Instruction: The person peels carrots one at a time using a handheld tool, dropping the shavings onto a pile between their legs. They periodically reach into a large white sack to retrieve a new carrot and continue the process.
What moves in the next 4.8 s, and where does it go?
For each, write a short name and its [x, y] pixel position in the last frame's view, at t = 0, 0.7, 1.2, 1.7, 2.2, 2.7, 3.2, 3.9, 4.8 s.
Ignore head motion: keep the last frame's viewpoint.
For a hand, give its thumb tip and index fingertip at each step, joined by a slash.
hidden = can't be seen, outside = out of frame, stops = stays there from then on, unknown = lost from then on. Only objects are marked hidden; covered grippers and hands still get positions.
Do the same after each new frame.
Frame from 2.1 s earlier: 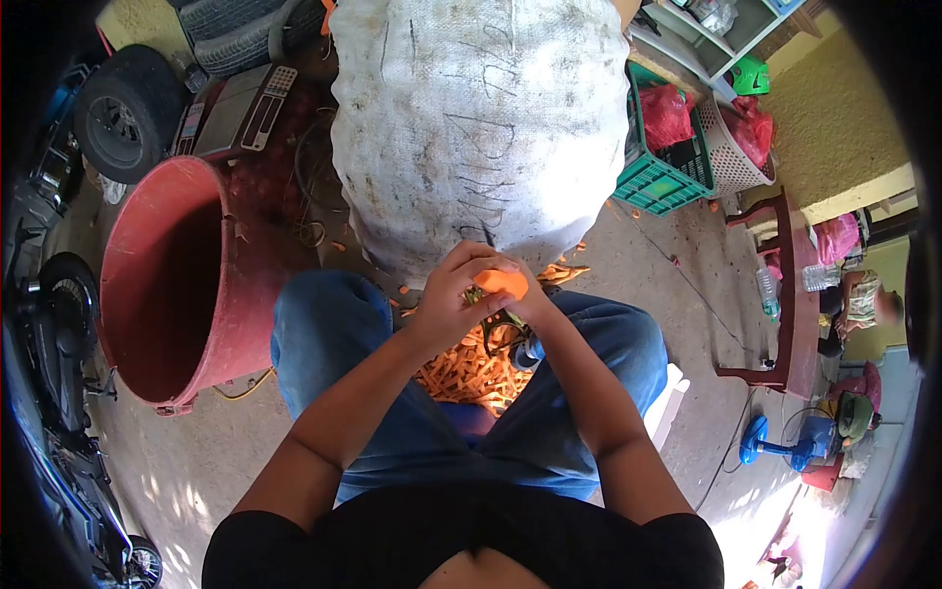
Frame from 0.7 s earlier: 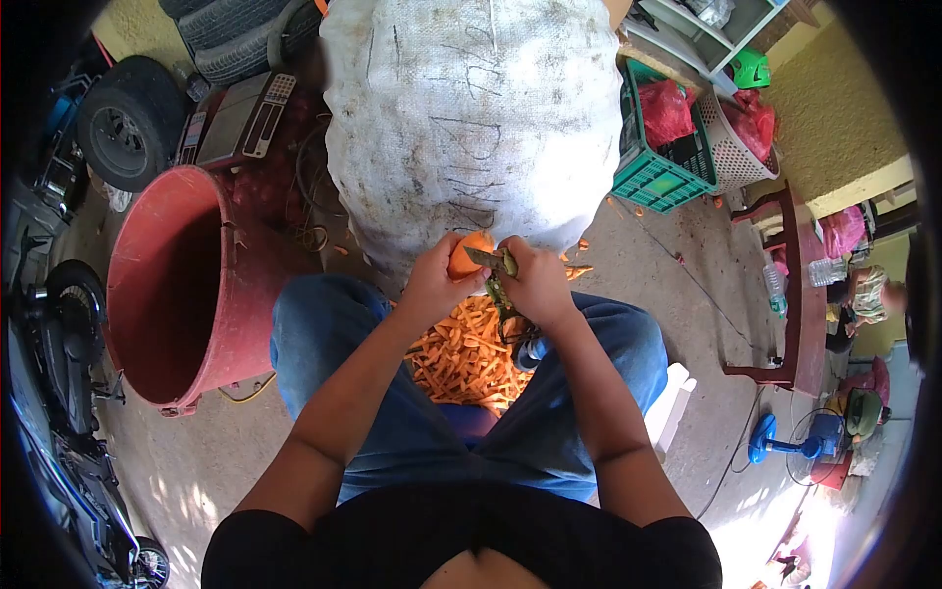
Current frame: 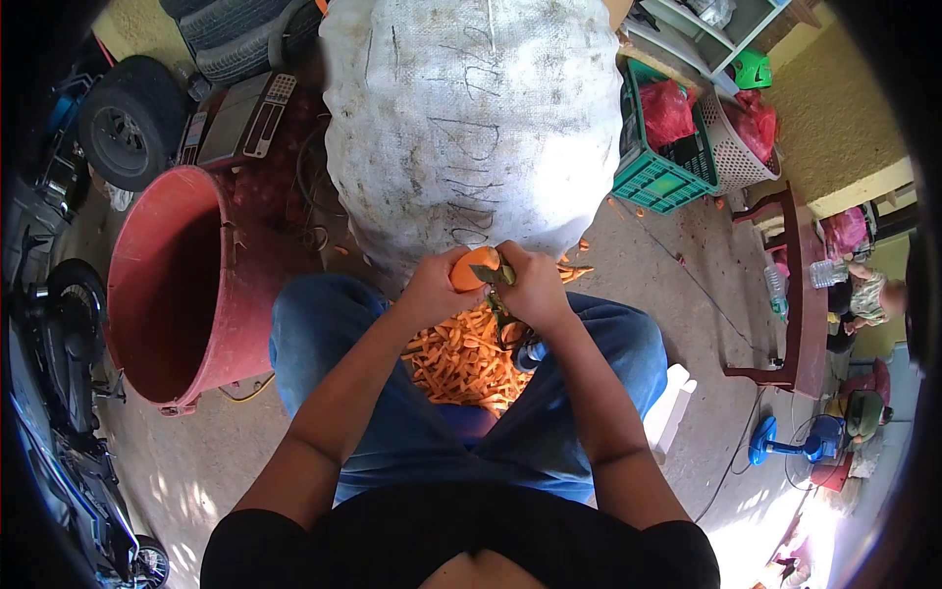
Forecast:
orange carrot: [473, 269] [468, 290] [196, 268] hidden hidden hidden hidden hidden hidden
orange carrot: hidden hidden hidden hidden hidden hidden outside [487, 215] [497, 283]
green peeler-grater: [500, 312] [500, 276] [503, 277] [516, 301] [520, 280] [525, 276] [543, 267] [573, 254] [507, 248]
small green-handled knife: [496, 274] [506, 241] [505, 242] [485, 274] [492, 256] hidden hidden [596, 214] [557, 216]
left hand: [487, 287]/[483, 264] [480, 310]/[473, 283] [193, 257]/[185, 239] outside outside outside outside [473, 199]/[514, 225] [497, 242]/[518, 241]
right hand: [495, 273]/[502, 255] [499, 243]/[505, 235] [499, 249]/[501, 236] [493, 280]/[496, 275] [494, 262]/[494, 264] [497, 265]/[494, 269] [492, 266]/[491, 264] [573, 219]/[562, 222] [531, 207]/[523, 214]

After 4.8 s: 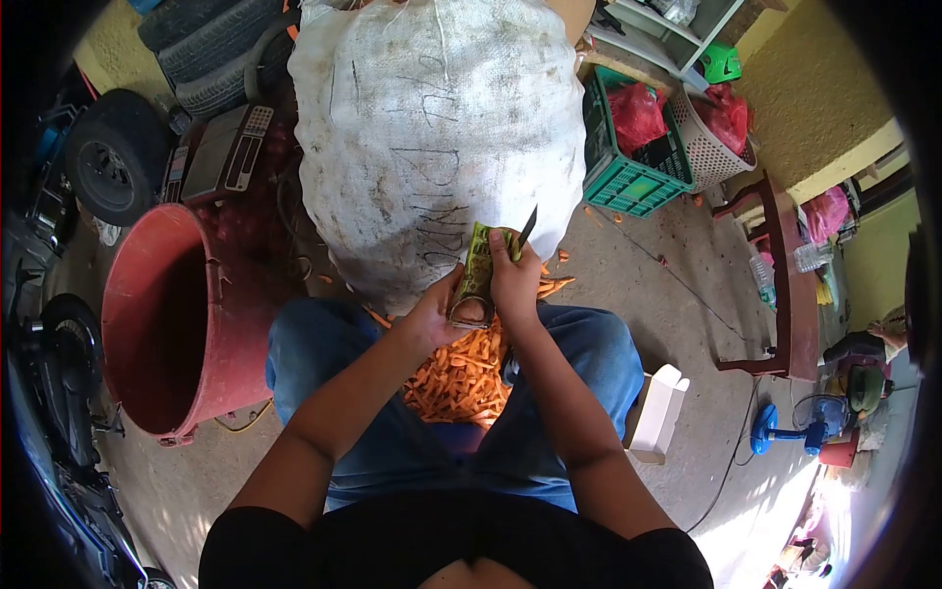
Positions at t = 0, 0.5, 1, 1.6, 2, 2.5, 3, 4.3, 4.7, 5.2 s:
orange carrot: [469, 308] [490, 328] [466, 317] [463, 291] [484, 323] [463, 315] [475, 295] [468, 293] [491, 307] [459, 294]
green peeler-grater: [475, 274] [577, 240] [470, 281] [515, 243] [548, 229] [468, 276] [560, 232] [472, 255] [568, 209] [465, 254]
small green-handled knife: [523, 239] [618, 228] [511, 252] [559, 232] [586, 221] [509, 248] [606, 220] [525, 221] [610, 201] [519, 222]
left hand: [467, 268]/[488, 265] [482, 294]/[503, 318] [468, 276]/[487, 284] [458, 262]/[484, 281] [479, 288]/[496, 313] [459, 263]/[484, 268] [469, 268]/[488, 288] [458, 247]/[485, 249] [469, 267]/[493, 287] [448, 243]/[478, 246]
right hand: [495, 232]/[490, 239] [601, 212]/[592, 221] [493, 240]/[492, 246] [540, 214]/[531, 223] [568, 206]/[565, 215] [492, 236]/[490, 241] [588, 203]/[577, 212] [502, 212]/[494, 218] [594, 185]/[584, 191] [495, 211]/[488, 217]

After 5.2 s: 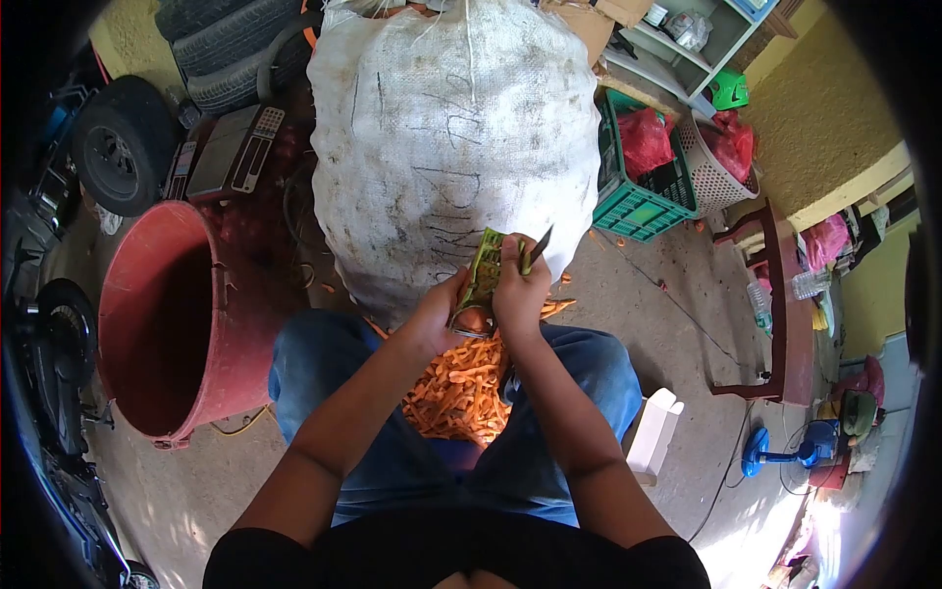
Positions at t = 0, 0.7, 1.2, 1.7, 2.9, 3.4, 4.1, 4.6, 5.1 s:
orange carrot: [471, 317] [475, 297] [472, 318] [488, 317] [483, 308] [477, 324] [474, 294] [487, 338] [466, 282]
green peeler-grater: [481, 278] [540, 251] [481, 276] [543, 241] [565, 242] [521, 252] [509, 316] [507, 320] [506, 324]
small green-handled knife: [536, 250] [603, 232] [536, 248] [585, 232] [611, 230] [572, 254] [512, 291] [525, 272] [536, 254]
left hand: [463, 265]/[492, 270] [471, 274]/[492, 289] [461, 269]/[491, 275] [479, 284]/[504, 301] [477, 281]/[499, 302] [477, 292]/[501, 306] [484, 319]/[480, 294] [504, 367]/[509, 337] [458, 300]/[454, 260]
right hand: [513, 238]/[505, 243] [577, 218]/[562, 222] [510, 235]/[502, 242] [571, 216]/[562, 223] [597, 213]/[584, 219] [550, 225]/[544, 230] [513, 296]/[514, 283] [483, 313]/[485, 295] [505, 261]/[494, 263]

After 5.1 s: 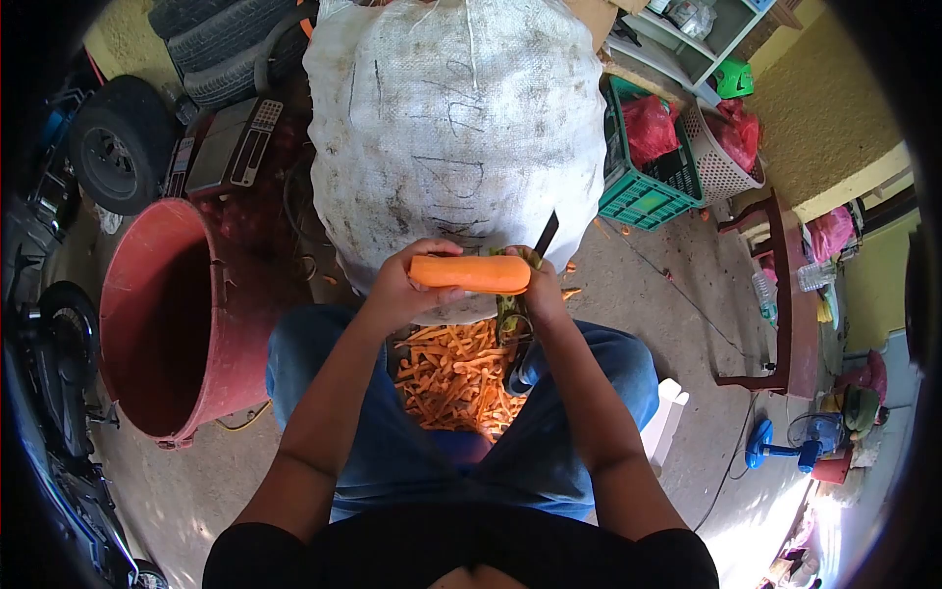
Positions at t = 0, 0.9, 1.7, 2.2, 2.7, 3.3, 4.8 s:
orange carrot: [469, 274] [464, 280] [474, 287] [481, 307] [458, 280] [401, 250] hidden
green peeler-grater: [511, 317] [525, 300] [513, 328] [513, 325] [510, 311] [503, 357] [629, 219]
small green-handled knife: [542, 244] [557, 256] [500, 282] [506, 274] [535, 252] [495, 304] [654, 186]
left hand: [461, 294]/[458, 252] [484, 299]/[483, 280] [481, 312]/[479, 282] [497, 337]/[494, 308] [451, 256]/[474, 270] [365, 219]/[410, 226] [414, 6]/[415, 6]
right hand: [510, 252]/[498, 254] [528, 258]/[520, 249] [509, 288]/[506, 268] [496, 277]/[497, 268] [499, 267]/[486, 246] [475, 324]/[465, 315] [640, 177]/[620, 172]

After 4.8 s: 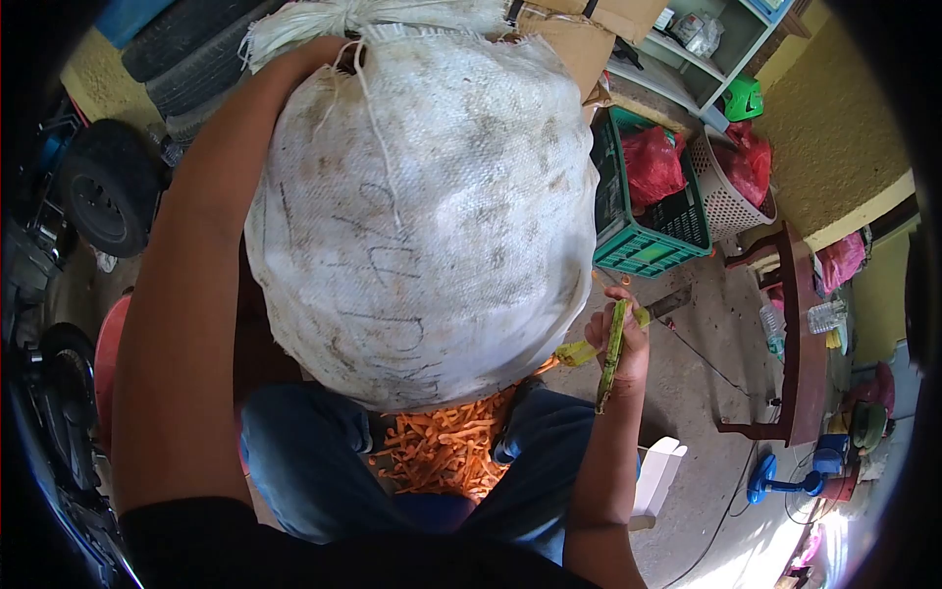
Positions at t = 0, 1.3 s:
green peeler-grater: [611, 356] [570, 364]
small green-handled knife: [648, 312] [611, 335]
left hand: [355, 60]/[359, 59] [205, 318]/[293, 298]
right hand: [631, 305]/[608, 288] [592, 322]/[577, 301]

